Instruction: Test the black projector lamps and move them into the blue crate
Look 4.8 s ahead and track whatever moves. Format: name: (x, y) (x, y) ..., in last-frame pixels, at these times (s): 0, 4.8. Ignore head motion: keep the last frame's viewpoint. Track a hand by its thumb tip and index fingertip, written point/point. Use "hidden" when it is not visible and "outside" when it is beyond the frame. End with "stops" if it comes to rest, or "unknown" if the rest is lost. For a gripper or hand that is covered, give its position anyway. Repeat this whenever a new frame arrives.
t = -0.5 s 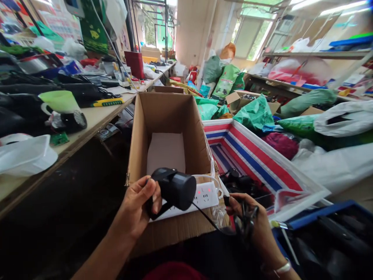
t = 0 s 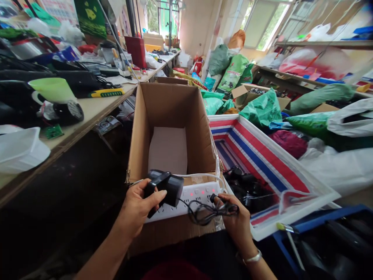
black projector lamp with cord: (166, 187) (252, 230)
right hand: (216, 201)/(217, 198) outside/(258, 217)

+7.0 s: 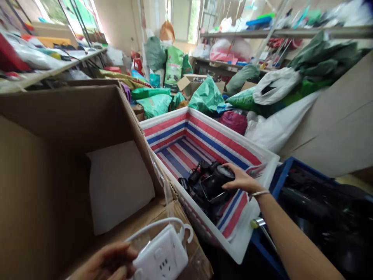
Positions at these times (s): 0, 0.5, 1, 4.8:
black projector lamp with cord: (217, 180) outside hidden hidden
right hand: (223, 186)/(220, 168) (242, 264)/(216, 201) unknown

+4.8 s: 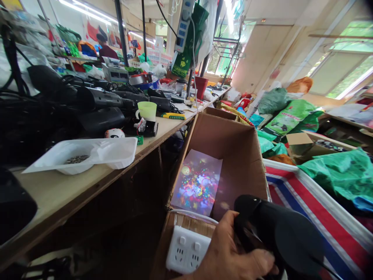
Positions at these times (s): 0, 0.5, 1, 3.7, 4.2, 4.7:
black projector lamp with cord: (277, 233) (273, 233) (282, 255) hidden hidden hidden
left hand: (277, 264)/(255, 229) (274, 260)/(254, 228) outside unknown

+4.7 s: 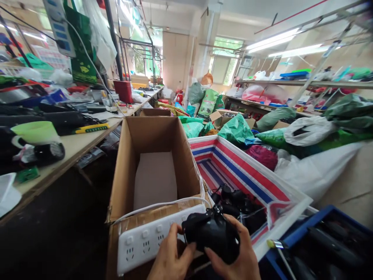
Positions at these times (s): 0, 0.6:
black projector lamp with cord: (212, 233) (207, 267)
left hand: (197, 243)/(189, 230) (185, 268)/(189, 244)
right hand: (211, 242)/(225, 219) (205, 237)/(200, 224)

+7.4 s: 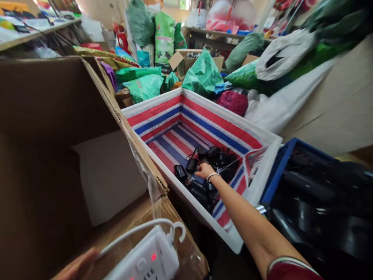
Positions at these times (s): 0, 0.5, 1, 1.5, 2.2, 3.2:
black projector lamp with cord: (199, 191) (196, 191) (216, 195) hidden hidden hidden
right hand: (195, 169)/(197, 169) (195, 191)/(196, 190) (235, 218)/(210, 173) outside/(203, 244) outside/(213, 245) outside/(162, 270)

